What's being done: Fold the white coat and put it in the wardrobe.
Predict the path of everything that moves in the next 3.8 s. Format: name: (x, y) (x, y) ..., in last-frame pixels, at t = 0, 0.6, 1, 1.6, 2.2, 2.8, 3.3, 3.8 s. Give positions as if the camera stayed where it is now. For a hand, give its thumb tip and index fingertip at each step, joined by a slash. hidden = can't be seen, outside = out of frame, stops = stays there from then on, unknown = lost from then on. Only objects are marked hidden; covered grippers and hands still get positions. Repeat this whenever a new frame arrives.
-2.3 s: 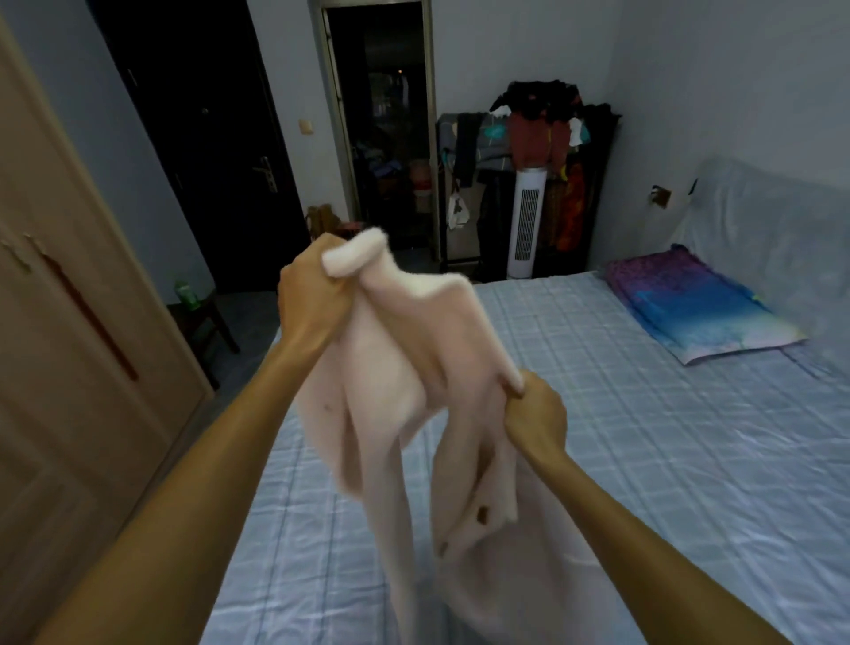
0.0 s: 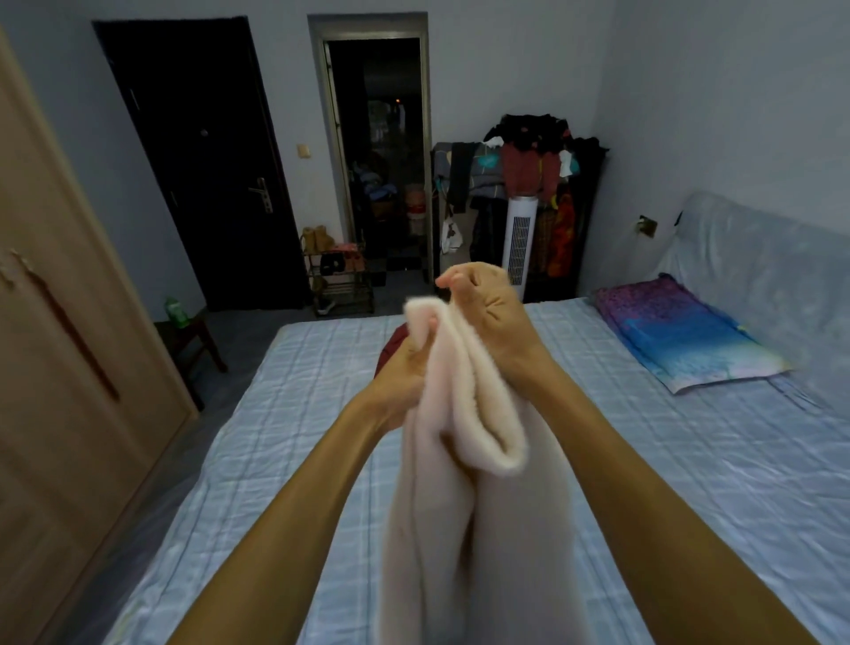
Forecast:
white coat: (478, 499) (421, 474) (465, 496) (511, 531) (457, 506) (486, 527) (546, 559) (541, 546)
left hand: (461, 321)/(468, 342) (415, 305)/(418, 319) (409, 412)/(408, 408) (492, 506)/(494, 451) (455, 330)/(461, 350) (544, 418)/(478, 374) (510, 445)/(524, 418) (492, 398)/(525, 382)
right hand: (459, 270)/(438, 284) (488, 334)/(488, 339) (489, 317)/(458, 312) (542, 328)/(505, 329) (516, 347)/(499, 341) (463, 327)/(463, 331) (549, 328)/(558, 360) (611, 408)/(625, 413)

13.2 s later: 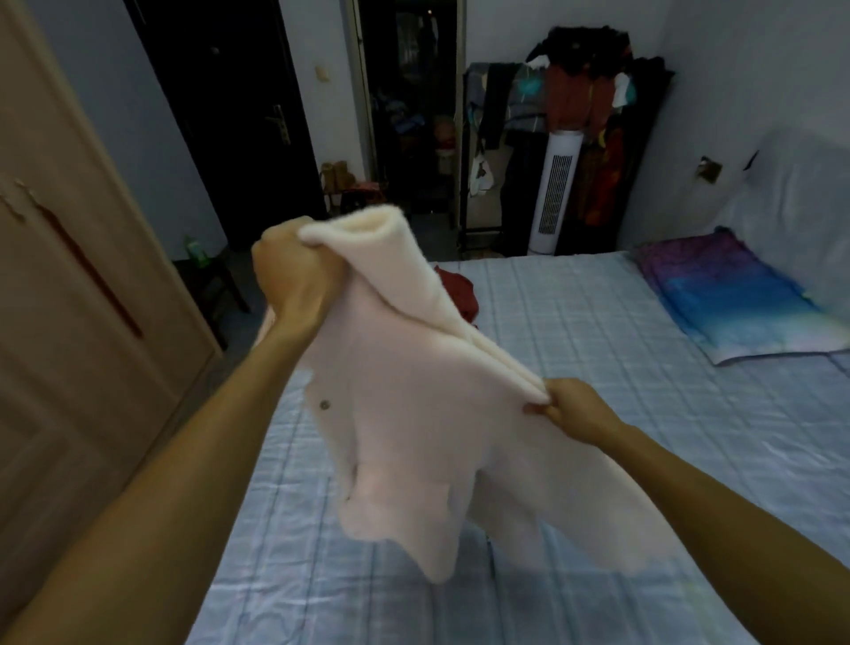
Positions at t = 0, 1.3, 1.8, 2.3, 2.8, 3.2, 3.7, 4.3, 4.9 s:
white coat: (432, 406) (457, 565) (456, 573) (453, 567) (457, 571) (463, 574) (458, 567) (455, 586) (451, 578)
left hand: (326, 233)/(328, 252) outside outside (381, 535)/(370, 526) (378, 477)/(360, 482) (387, 479)/(365, 466) (402, 457)/(399, 467) (373, 487)/(356, 496) (368, 475)/(364, 470)
right hand: (524, 408)/(530, 396) (532, 620)/(529, 598) outside/(518, 620) (454, 506)/(463, 490) (448, 469)/(442, 465) (475, 479)/(482, 477) (461, 454)/(461, 468) (444, 465)/(447, 450) (416, 437)/(427, 428)

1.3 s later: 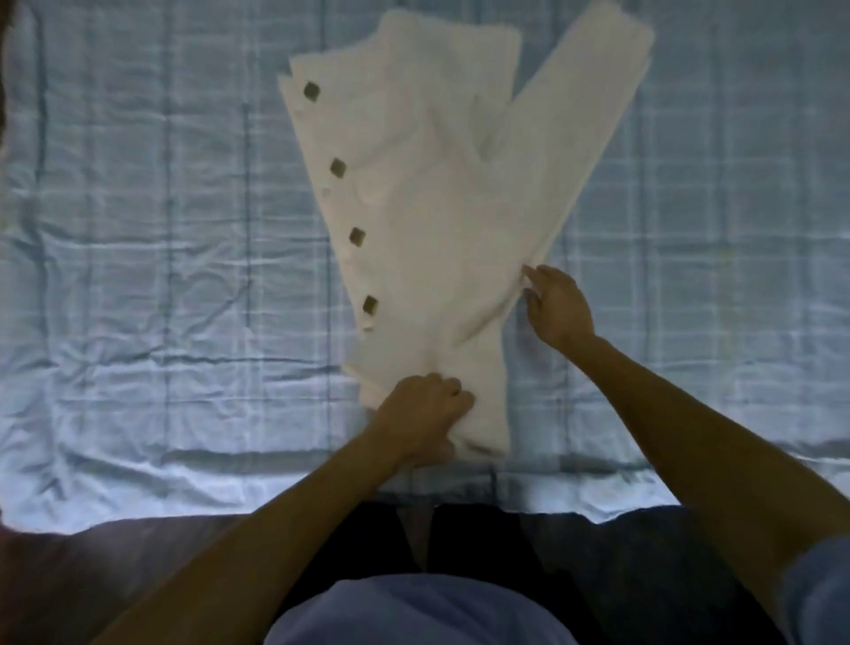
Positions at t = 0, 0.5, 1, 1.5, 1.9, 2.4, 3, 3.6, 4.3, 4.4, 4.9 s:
white coat: (438, 233) (436, 241) (434, 236) (438, 239) (445, 243) (440, 235) (435, 254) (430, 246) (440, 230) (437, 235) (437, 247)
left hand: (446, 435)/(455, 400) (403, 365)/(413, 363) (330, 193)/(316, 181) (321, 110)/(295, 119) (336, 113)/(297, 88) (355, 69)/(352, 90) (316, 126)/(295, 142) (304, 105)/(297, 97) (307, 70)/(308, 73) (300, 89)/(298, 97) (385, 122)/(358, 78)
right hand: (528, 292)/(527, 270) (497, 323)/(512, 293) (440, 152)/(457, 129) (434, 92)/(425, 85) (477, 117)/(488, 117) (459, 69)/(457, 97) (429, 89)/(435, 64) (381, 36)/(401, 21) outside (423, 6)/outside (416, 128)/(426, 83)

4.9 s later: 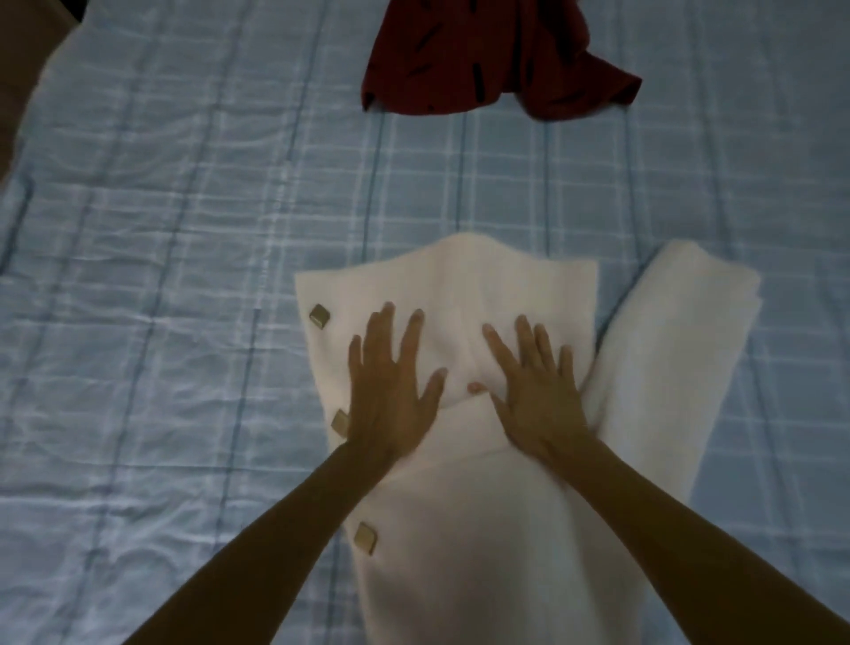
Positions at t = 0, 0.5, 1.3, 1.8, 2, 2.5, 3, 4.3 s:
white coat: (478, 479) (478, 479) (531, 535) (474, 464) (467, 475) (467, 461) (467, 461) (463, 492)
left hand: (440, 365)/(410, 311) (524, 415)/(503, 356) (553, 436)/(548, 385) (434, 505)/(444, 477) (385, 466)/(383, 426) (458, 401)/(445, 361) outside/(527, 629) outside
right hand: (481, 375)/(495, 319) (581, 368)/(602, 334) (725, 455)/(749, 419) (397, 406)/(427, 387) (450, 409)/(466, 371) (465, 425)/(465, 377) outside/(517, 604) outside

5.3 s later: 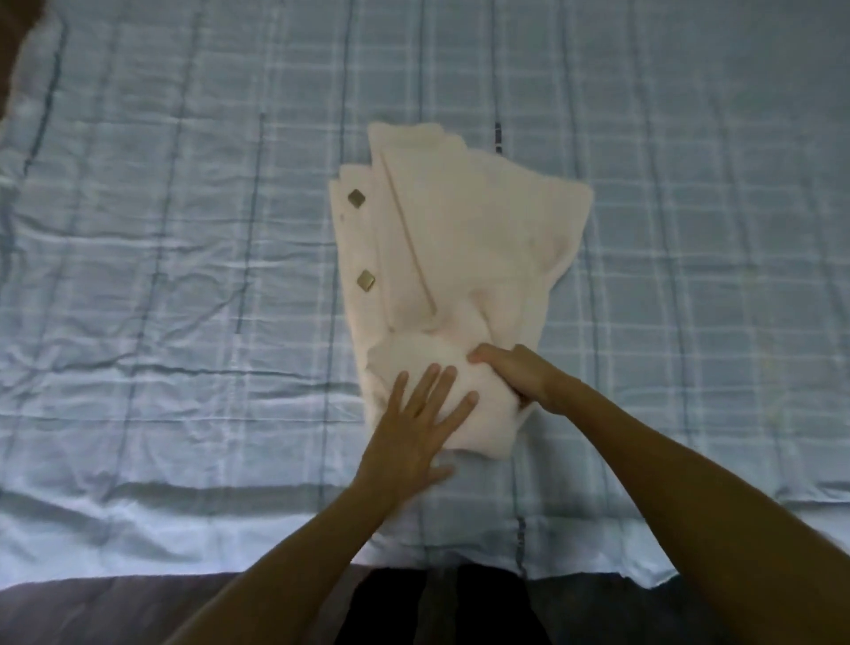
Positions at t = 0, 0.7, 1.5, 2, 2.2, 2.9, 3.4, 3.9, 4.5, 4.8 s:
white coat: (452, 293) (448, 284) (479, 345) (468, 302) (472, 294) (472, 294) (476, 288) (480, 271) outside hidden
left hand: (454, 460)/(470, 384) (446, 437)/(442, 367) (468, 329)/(467, 269) (503, 316)/(475, 238) (492, 303)/(472, 241) (471, 380)/(455, 294) (464, 373)/(456, 301) (422, 382)/(449, 303) (205, 214)/outside unknown
right hand: (464, 350)/(471, 361) (477, 442)/(464, 381) (524, 311)/(502, 255) (510, 215)/(513, 180) (474, 293)/(476, 257) (472, 301)/(478, 263) (497, 357)/(487, 306) (519, 352)/(500, 299) (437, 137)/outside unknown

